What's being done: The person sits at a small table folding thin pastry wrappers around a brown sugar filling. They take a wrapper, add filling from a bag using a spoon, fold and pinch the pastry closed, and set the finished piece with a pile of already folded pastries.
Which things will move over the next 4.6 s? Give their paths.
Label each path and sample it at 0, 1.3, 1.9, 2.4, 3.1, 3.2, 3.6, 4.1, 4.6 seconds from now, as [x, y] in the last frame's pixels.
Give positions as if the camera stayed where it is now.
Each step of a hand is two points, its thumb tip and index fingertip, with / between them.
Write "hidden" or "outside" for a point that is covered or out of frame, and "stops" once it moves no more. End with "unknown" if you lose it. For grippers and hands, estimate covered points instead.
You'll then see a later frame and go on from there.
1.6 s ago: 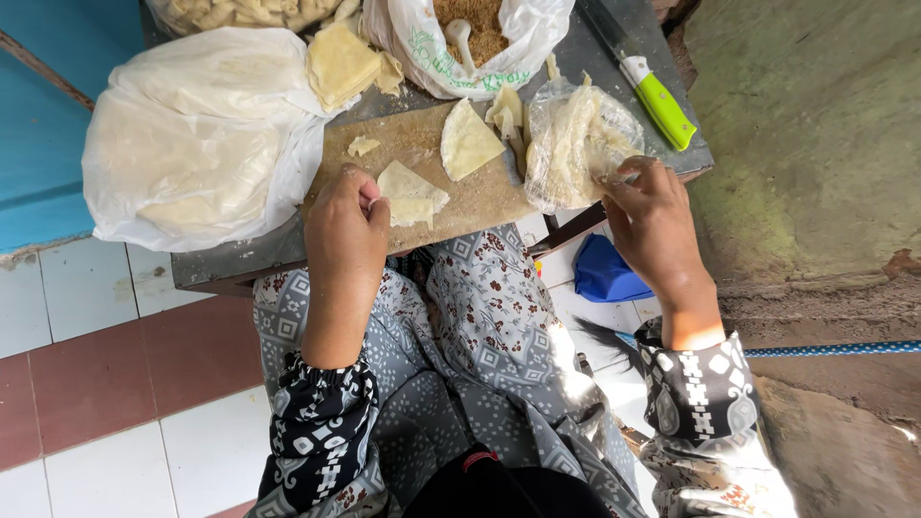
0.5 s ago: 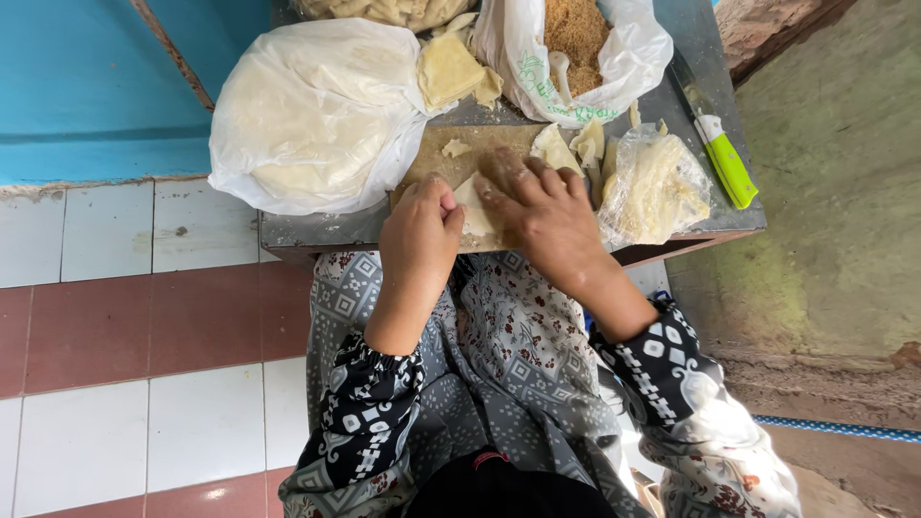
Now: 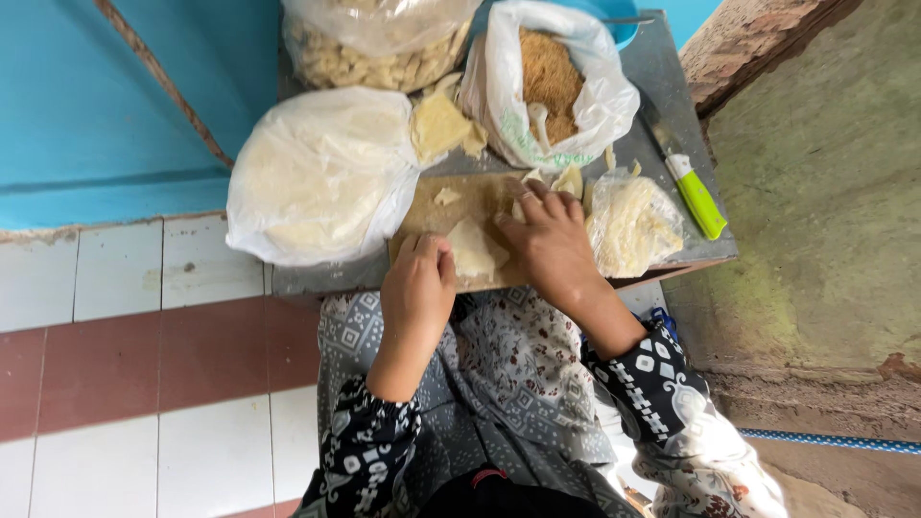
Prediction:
white plastic spoon: [538, 122] [559, 117] [584, 129] [587, 137] [579, 140] [579, 138] [566, 183] [498, 265] [560, 151]
left hand: [447, 252]/[443, 250] [445, 263]/[441, 256] [446, 265]/[430, 262] [442, 261]/[435, 261] [446, 259]/[437, 262] [446, 259]/[436, 260] [450, 260]/[439, 261] [451, 260]/[446, 251] [458, 268]/[461, 252]
right hand: [515, 243]/[499, 208] [604, 105]/[595, 109] [635, 118]/[626, 121] [640, 127]/[632, 130] [631, 125]/[623, 129] [637, 126]/[628, 128] [630, 164]/[617, 164] [532, 276]/[521, 261] [564, 185]/[566, 174]

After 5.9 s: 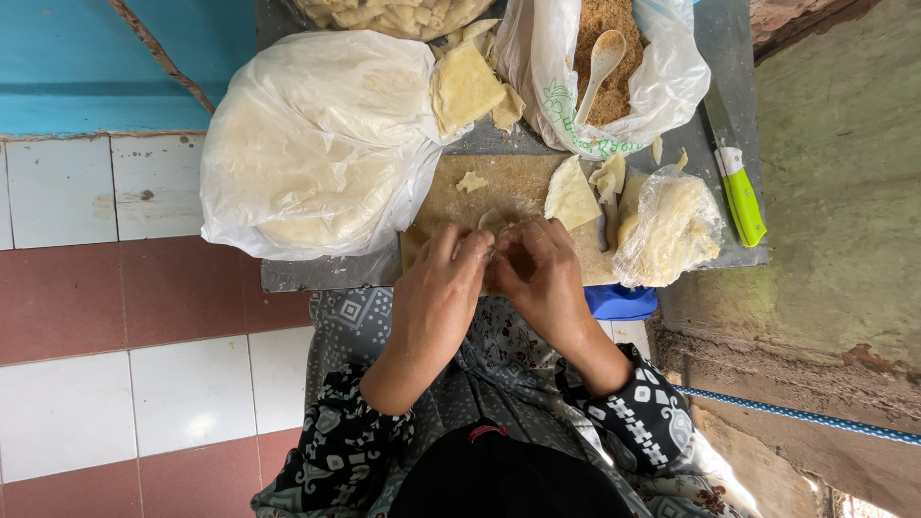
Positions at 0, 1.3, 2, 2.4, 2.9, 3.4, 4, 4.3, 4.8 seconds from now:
triangular pastry wrapper: [495, 230] [491, 238] [489, 234] [486, 236] [484, 232] [485, 225] [486, 212] hidden hidden
left hand: [484, 259]/[481, 239] [473, 271]/[475, 257] [474, 258]/[474, 242] [466, 260]/[470, 224] [458, 249]/[467, 202] [464, 252]/[475, 215] [390, 242]/[400, 198] [334, 258]/[322, 226] [391, 276]/[380, 258]
right hand: [502, 259]/[507, 243] [501, 257]/[508, 247] [501, 254]/[505, 242] [508, 277]/[500, 234] [496, 252]/[494, 225] [504, 253]/[499, 210] [483, 231]/[486, 208] unknown

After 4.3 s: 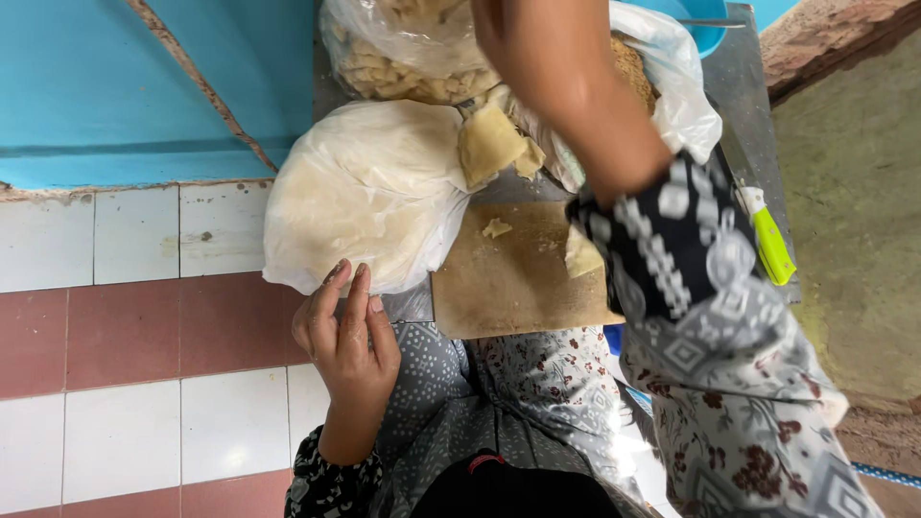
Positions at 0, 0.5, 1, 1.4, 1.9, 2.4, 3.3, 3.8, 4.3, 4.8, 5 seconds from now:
triangular pastry wrapper: [580, 255] [590, 241] [554, 255] [540, 268] [523, 284] [503, 276] [542, 285] [505, 301] [435, 297] [475, 292] [487, 302]
thin pastry wrapper piece: hidden hidden hidden hidden hidden hidden hidden hidden [569, 283] [626, 239] [623, 245]
torn pastry strip: hidden hidden hidden hidden [560, 301] [635, 246] [633, 244] [633, 244] [633, 244] [633, 244] hidden
left hand: [371, 296]/[362, 268] [422, 314]/[412, 297] [531, 271]/[544, 256] [516, 296]/[525, 277] [495, 295]/[503, 273] [475, 292]/[484, 272] [532, 311]/[522, 294] [467, 294]/[469, 286] [420, 293]/[423, 279] [459, 295]/[476, 296] [476, 309]/[485, 294]

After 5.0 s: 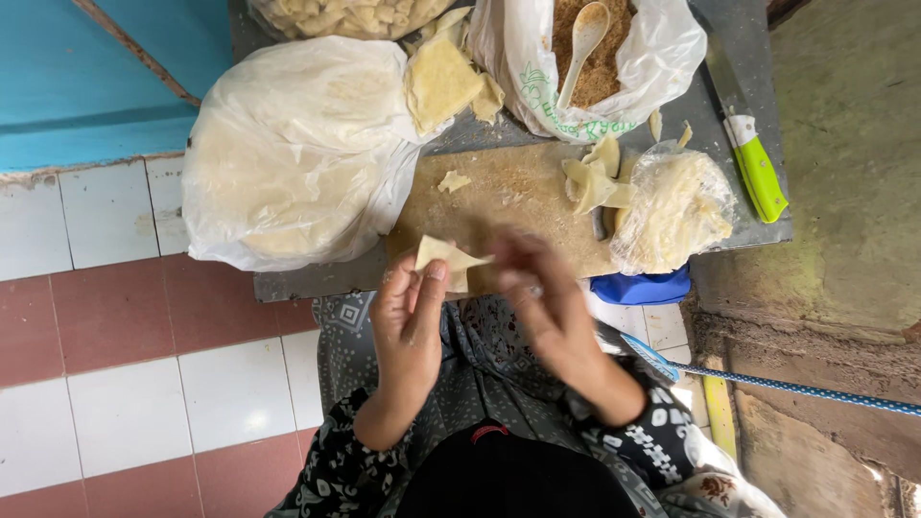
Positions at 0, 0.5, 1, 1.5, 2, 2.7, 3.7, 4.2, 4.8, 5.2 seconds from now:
triangular pastry wrapper: [448, 262] [484, 248] [475, 243] [475, 243] [475, 243] [475, 243] [468, 239] [466, 239] [467, 245] [478, 239]
thin pastry wrapper piece: [599, 189] [599, 189] [614, 185] [500, 285] [348, 285] [496, 286] [468, 260] [469, 261] [479, 261] [487, 256]
left hand: [439, 270]/[449, 252] [458, 254]/[450, 246] [463, 246]/[446, 200] [486, 276]/[482, 265] [350, 275]/[354, 264] [486, 291]/[482, 280] [418, 272]/[434, 246] [415, 258]/[420, 247] [455, 258]/[437, 241] [452, 253]/[443, 240]
right hand: [523, 277]/[515, 240] [523, 249]/[530, 228] [640, 182]/[633, 175] [517, 296]/[510, 275] [576, 291]/[574, 280] [507, 275]/[506, 266] [680, 247]/[665, 227] [731, 257]/[703, 237] [520, 259]/[467, 208] [596, 97]/[582, 87]

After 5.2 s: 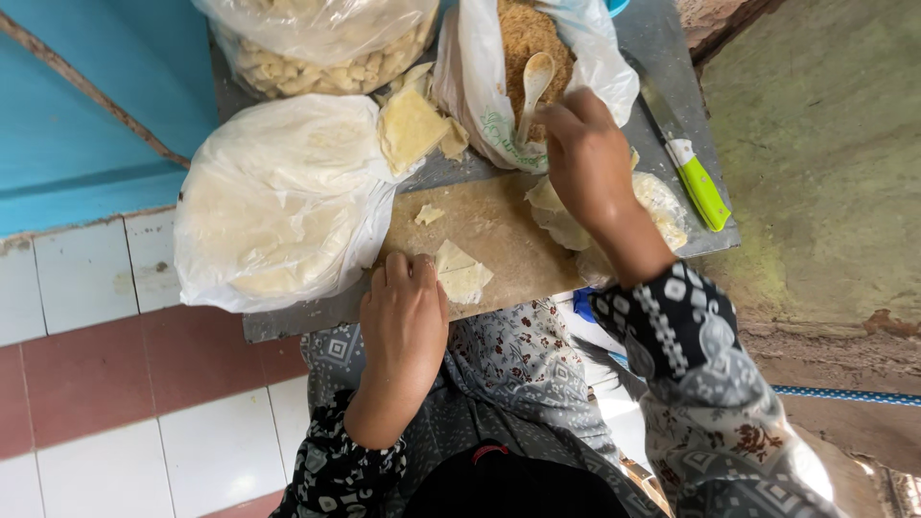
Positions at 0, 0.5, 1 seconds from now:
white plastic spoon: [534, 89] [581, 90] [555, 107]
left hand: [433, 282]/[424, 270] [432, 283]/[418, 285] [430, 286]/[412, 291]
right hand: [550, 132]/[537, 124] [562, 84]/[563, 77] [590, 82]/[589, 92]

